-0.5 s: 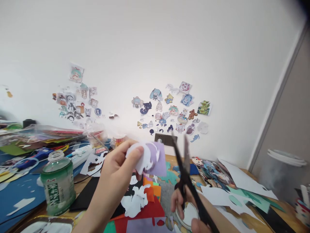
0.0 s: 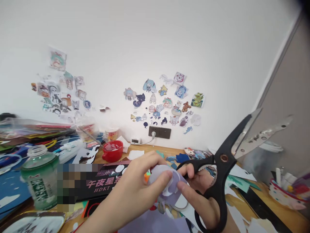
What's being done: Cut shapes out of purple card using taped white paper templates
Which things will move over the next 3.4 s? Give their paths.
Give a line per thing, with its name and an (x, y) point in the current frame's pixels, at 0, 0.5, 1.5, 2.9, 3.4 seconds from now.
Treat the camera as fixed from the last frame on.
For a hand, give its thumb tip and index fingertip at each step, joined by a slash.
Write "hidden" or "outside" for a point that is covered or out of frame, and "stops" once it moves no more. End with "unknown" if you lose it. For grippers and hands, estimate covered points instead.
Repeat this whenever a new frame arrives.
black-handled scissors: (224, 159) (228, 160) (163, 175) (172, 183) (174, 183)
purple card with white template: (167, 183) (167, 178) (142, 156) (151, 169) (149, 173)
left hand: (170, 172)/(167, 179) (173, 179)/(172, 188) (154, 151)/(148, 165) (160, 160)/(161, 166) (165, 167)/(163, 180)
right hand: (180, 179)/(189, 179) (181, 178)/(189, 176) (165, 219)/(157, 214) (159, 191)/(153, 214) (153, 200)/(151, 211)

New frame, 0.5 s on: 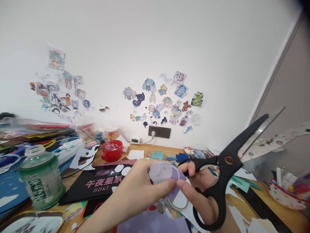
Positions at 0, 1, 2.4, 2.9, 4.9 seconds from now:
black-handled scissors: (229, 161) (162, 176) (172, 183) (174, 184) (178, 181)
purple card with white template: (166, 178) (141, 156) (149, 169) (147, 174) (149, 171)
left hand: (172, 179)/(171, 188) (153, 151)/(146, 165) (159, 161)/(160, 166) (164, 168)/(162, 180) (166, 178)/(163, 184)
right hand: (180, 178)/(189, 176) (164, 220)/(156, 215) (158, 192)/(152, 215) (152, 200)/(150, 212) (154, 217)/(152, 219)

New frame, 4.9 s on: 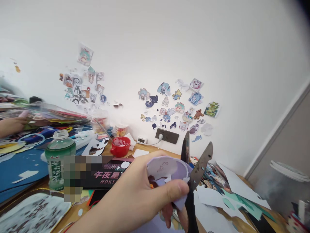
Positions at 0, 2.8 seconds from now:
purple card with white template: (170, 175) (176, 150)
left hand: (187, 185)/(185, 191) (183, 163)/(181, 166)

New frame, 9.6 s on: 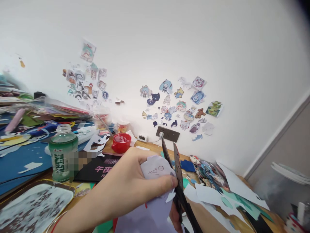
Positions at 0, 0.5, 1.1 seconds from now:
black-handled scissors: (179, 190) (203, 186) (248, 178)
purple card with white template: (157, 184) (159, 173) (178, 180)
left hand: (174, 183)/(160, 193) (177, 169)/(165, 181) (197, 178)/(189, 186)

